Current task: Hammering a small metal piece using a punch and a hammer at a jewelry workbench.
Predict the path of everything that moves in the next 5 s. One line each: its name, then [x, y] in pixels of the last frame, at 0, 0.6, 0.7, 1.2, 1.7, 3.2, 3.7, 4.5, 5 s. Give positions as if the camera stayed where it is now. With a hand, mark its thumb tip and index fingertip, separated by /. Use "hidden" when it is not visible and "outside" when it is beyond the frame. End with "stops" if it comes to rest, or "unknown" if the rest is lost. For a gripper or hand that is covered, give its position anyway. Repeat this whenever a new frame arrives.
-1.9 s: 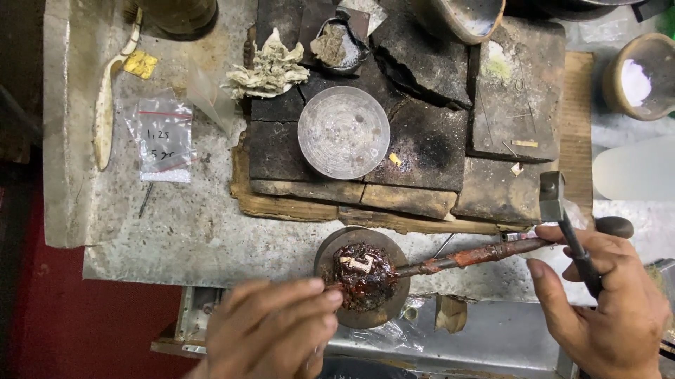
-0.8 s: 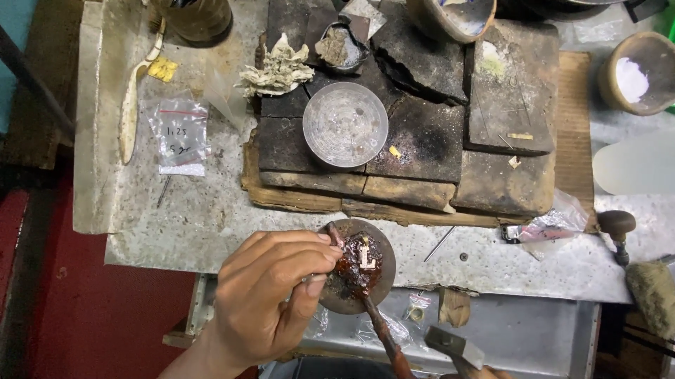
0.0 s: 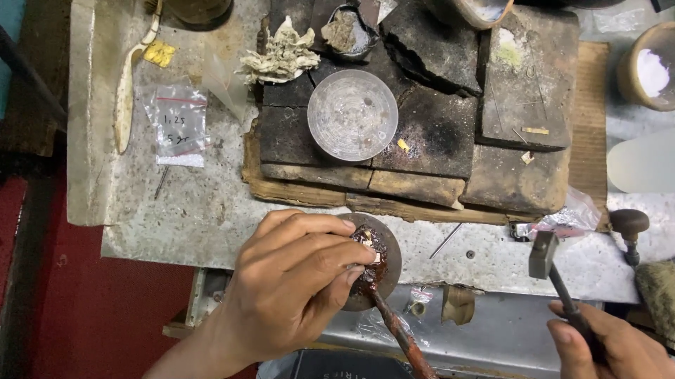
small steel hammer with black grip: [563, 295] [574, 303] [574, 304] [573, 307] [555, 311] [500, 312] [491, 317] stops
thin steel punch: [353, 266] [371, 262] [373, 260] [375, 254] [376, 256] stops
left hand: [351, 269]/[366, 258] [364, 262]/[379, 256] [367, 258]/[379, 256] [363, 256]/[375, 252] [360, 255]/[373, 253] [368, 257]/[376, 253] [357, 254]/[373, 250] [363, 250]/[376, 252] [365, 251]/[375, 253]
right hand: [561, 314]/[559, 301] [569, 327]/[578, 319] [572, 329]/[581, 318] [576, 336]/[579, 314] [562, 342]/[571, 309] [535, 344]/[543, 294] stops

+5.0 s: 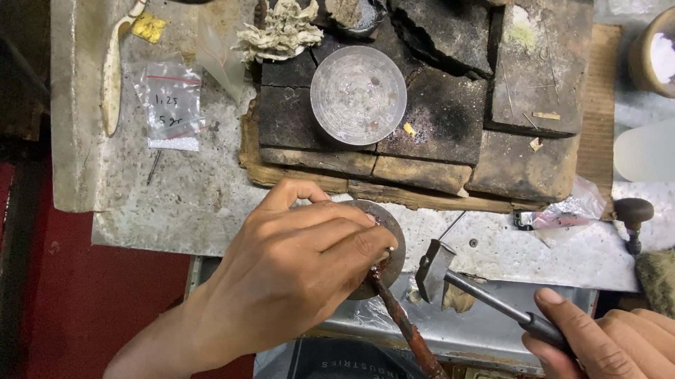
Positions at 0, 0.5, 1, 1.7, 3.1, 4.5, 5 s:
small steel hammer with black grip: [496, 302] [481, 312] [497, 338] [484, 308] [487, 304] [482, 326] [477, 317]
thin steel punch: [389, 249] [392, 261] [393, 262] [389, 256] [390, 255] [395, 266] [391, 267]
left hand: [374, 242]/[385, 244] [385, 247]/[390, 249] [384, 252]/[386, 255] [382, 249]/[387, 248] [374, 241]/[385, 249] [386, 251]/[388, 252] [382, 250]/[387, 252]
right hand: [536, 338]/[547, 284] [521, 344]/[535, 287] [525, 352]/[540, 303] [523, 344]/[531, 286] [526, 337]/[535, 287] [516, 347]/[523, 295] [517, 347]/[528, 296]

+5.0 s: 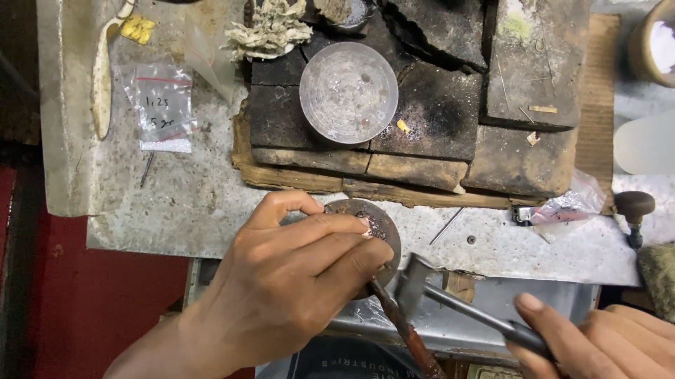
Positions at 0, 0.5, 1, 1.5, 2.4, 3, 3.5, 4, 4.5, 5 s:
small steel hammer with black grip: [477, 314] [530, 311] [367, 353] [352, 337] [582, 298] [578, 299] [444, 327] [556, 281] [591, 272] [458, 288]
resin-coated stick with metal letter piece: [389, 306] [386, 299] [379, 290] [375, 285] [389, 307] [389, 309] [378, 303] [397, 318] stops
thin steel punch: [385, 265] [369, 247] [311, 231] [300, 230] [361, 255] [369, 247] [299, 231] [153, 209] [174, 177] [185, 284]
thin dark metal rod: [147, 169] [147, 169] [147, 169] [147, 169] [147, 169] [147, 169] [147, 169] [147, 169] [196, 172] hidden
left hand: [375, 249]/[381, 251] [366, 244]/[377, 241] [314, 233]/[335, 230] [304, 234]/[323, 228] [360, 251]/[374, 246] [370, 244]/[378, 241] [307, 240]/[323, 230] [183, 192]/[189, 188] [189, 185]/[175, 161] [217, 264]/[232, 251]
right hand: [517, 343]/[528, 291] [566, 347]/[569, 285] [409, 357]/[420, 314] [397, 340]/[411, 302] [582, 311]/[575, 296] [581, 319]/[574, 296] [473, 348]/[461, 310] [564, 305]/[539, 280] [595, 299]/[578, 282] [486, 321]/[458, 295]

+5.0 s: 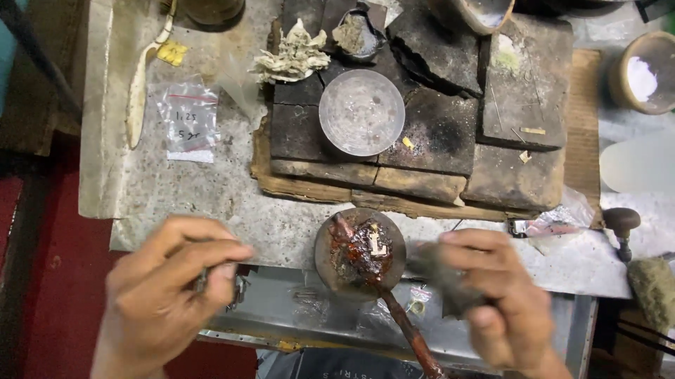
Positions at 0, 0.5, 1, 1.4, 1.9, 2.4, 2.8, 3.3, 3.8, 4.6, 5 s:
small steel hammer with black grip: [454, 286] [529, 266] [559, 289] [539, 298] [453, 291] [448, 287] [515, 273] [511, 269] [524, 270] [530, 276] [526, 278]
thin steel punch: [202, 278] [338, 276] [350, 280] [354, 279] [359, 275] [359, 275] [246, 253] [306, 252] [382, 251] [382, 243] [385, 245]
thin dark metal rod: hidden hidden hidden [383, 253] [389, 254] [319, 235] [275, 224] [224, 221] [180, 177] stops
left hand: [232, 260]/[246, 249] [366, 257]/[379, 245] [375, 257]/[383, 246] [374, 258]/[382, 249] [363, 255]/[385, 247] [358, 255]/[380, 251] [283, 237]/[276, 219] [227, 227]/[238, 212] [376, 257]/[388, 247] [371, 239]/[381, 244] [371, 242]/[383, 244]
right hand: [479, 313]/[453, 294] [528, 292]/[508, 280] [556, 299]/[522, 267] [543, 313]/[529, 278] [494, 322]/[500, 278] [489, 318]/[497, 277] [545, 309]/[552, 269] [540, 299]/[545, 267] [551, 304]/[560, 272] [553, 310]/[561, 279] [550, 312]/[557, 276]

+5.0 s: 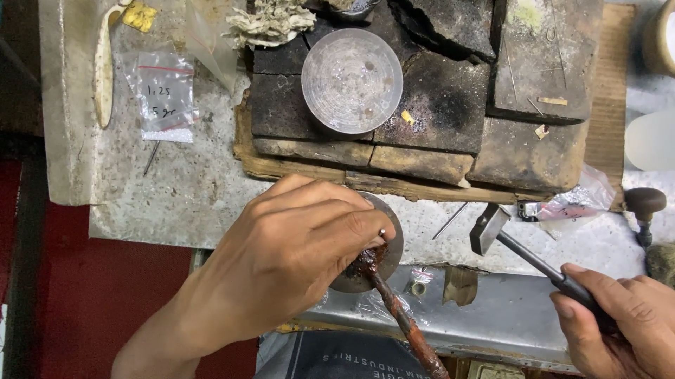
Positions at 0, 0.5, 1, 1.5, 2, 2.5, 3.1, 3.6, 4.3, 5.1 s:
small steel hammer with black grip: [538, 263] [521, 269] [500, 293] [483, 293] [491, 311] [473, 292] [525, 302] [519, 299] [517, 296] [492, 298]
thin steel punch: [382, 234] [386, 242] [392, 245] [398, 254] [398, 256] [390, 248] [381, 239] [386, 242] [384, 242] [393, 250]
left hand: [367, 230]/[380, 234] [366, 231]/[384, 232] [372, 234]/[381, 238] [385, 244]/[389, 241] [393, 249]/[385, 247] [386, 247]/[389, 241] [365, 233]/[381, 235] [358, 229]/[382, 238] [361, 231]/[381, 236] [373, 235]/[383, 242]
right hand: [562, 300]/[572, 262] [547, 301]/[558, 265] [535, 323]/[547, 278] [528, 326]/[538, 276] [527, 333]/[534, 284] [520, 332]/[529, 278] [559, 332]/[569, 283] [556, 327]/[565, 282] [551, 325]/[563, 279] [534, 328]/[544, 278]

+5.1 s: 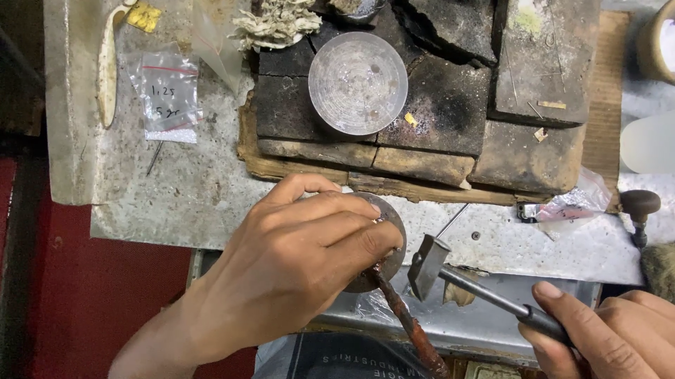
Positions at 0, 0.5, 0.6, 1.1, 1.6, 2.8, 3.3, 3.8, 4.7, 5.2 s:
small steel hammer with black grip: [491, 297] [504, 319] [485, 301] [472, 294] [477, 300] [503, 298] [495, 299] [469, 295] [484, 304] [468, 299]
thin steel punch: [398, 249] [399, 250] [398, 250] [397, 249] [400, 252] [384, 242] [394, 249] stops
right hand: [533, 326]/[543, 277] [538, 333]/[549, 281] [535, 334]/[542, 279] [522, 325]/[533, 273] [517, 330]/[525, 275] [544, 333]/[552, 277] [541, 334]/[549, 280] [518, 331]/[527, 276] [533, 337]/[540, 281] [518, 333]/[528, 282]

